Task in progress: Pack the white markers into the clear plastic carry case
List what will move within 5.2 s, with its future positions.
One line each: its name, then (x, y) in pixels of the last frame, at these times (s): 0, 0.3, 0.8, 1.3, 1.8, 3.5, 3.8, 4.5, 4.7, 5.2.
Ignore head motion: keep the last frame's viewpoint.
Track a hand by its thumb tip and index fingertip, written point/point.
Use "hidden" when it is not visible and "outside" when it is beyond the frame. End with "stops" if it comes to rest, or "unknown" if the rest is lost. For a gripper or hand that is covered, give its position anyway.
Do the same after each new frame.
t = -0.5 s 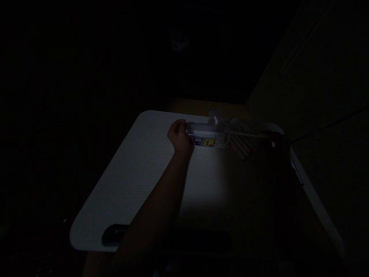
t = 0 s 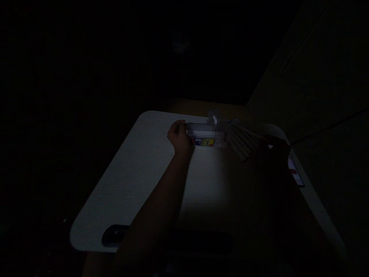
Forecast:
clear plastic carry case: (206, 135) (206, 134) (206, 134) (206, 134) hidden (201, 136) (199, 135) (196, 133) stops
white marker: hidden hidden hidden hidden hidden (219, 144) (220, 142) (228, 146) (229, 146) (231, 145)

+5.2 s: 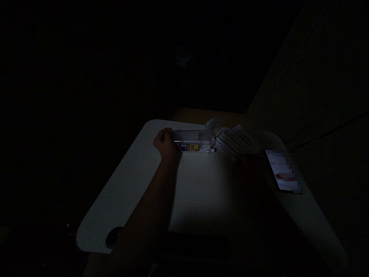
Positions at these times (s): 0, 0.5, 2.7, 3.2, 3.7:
white marker: hidden (198, 145) (241, 147) (241, 147) hidden
right hand: (232, 158)/(236, 151) (217, 153)/(211, 143) (257, 156)/(260, 152) (256, 155)/(259, 150) (239, 152)/(238, 147)

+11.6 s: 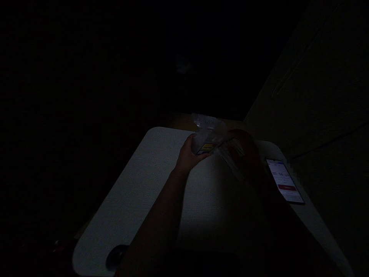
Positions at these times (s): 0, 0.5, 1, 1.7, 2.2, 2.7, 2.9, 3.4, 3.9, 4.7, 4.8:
clear plastic carry case: (205, 142) (203, 139) (203, 142) (203, 142) (204, 143) (204, 143) (204, 143) (206, 146) (207, 148) stops
white marker with red ends: hidden hidden hidden hidden (253, 140) (252, 144) (253, 143) (244, 150) (236, 154) (232, 155) (232, 155)
left hand: (210, 155)/(197, 134) (205, 151)/(192, 134) (201, 150)/(189, 135) (201, 149)/(192, 136) (198, 150)/(193, 137) (197, 150)/(193, 137) (198, 150)/(193, 137) (199, 151)/(196, 138) (200, 152)/(199, 138) stops
right hand: (229, 146)/(226, 134) (244, 161)/(248, 159) (248, 167)/(247, 165) unknown

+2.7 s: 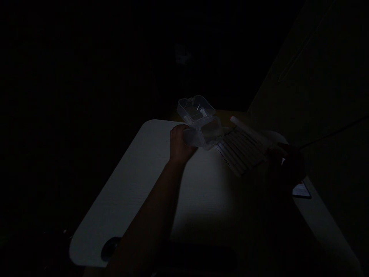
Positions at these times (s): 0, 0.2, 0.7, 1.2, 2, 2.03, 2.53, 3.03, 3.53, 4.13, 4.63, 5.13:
clear plastic carry case: (202, 135) (202, 134) (204, 138) (205, 140) stops
white marker with red ends: (253, 134) (255, 133) (244, 141) (236, 146) (232, 146) (231, 146) (230, 146) (225, 147) (226, 146) (218, 145) (215, 144) (212, 142)
left hand: (195, 142)/(189, 128) (195, 142)/(190, 128) (196, 143)/(193, 129) (198, 144)/(196, 129) stops
right hand: (277, 148)/(276, 144) (282, 151)/(278, 147) (272, 153)/(267, 150) (256, 154)/(259, 149) (252, 153)/(252, 147) (253, 153)/(252, 147) (252, 154)/(249, 147) (249, 155)/(245, 147) (249, 155)/(245, 146) (239, 153)/(233, 143) (234, 154)/(229, 144) (233, 155)/(228, 148)

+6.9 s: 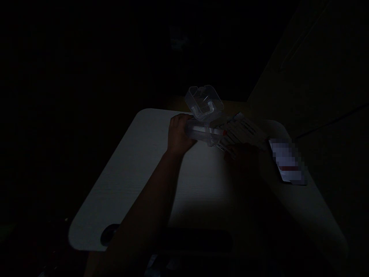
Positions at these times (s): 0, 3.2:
right hand: (227, 151)/(226, 149) (256, 144)/(257, 138)

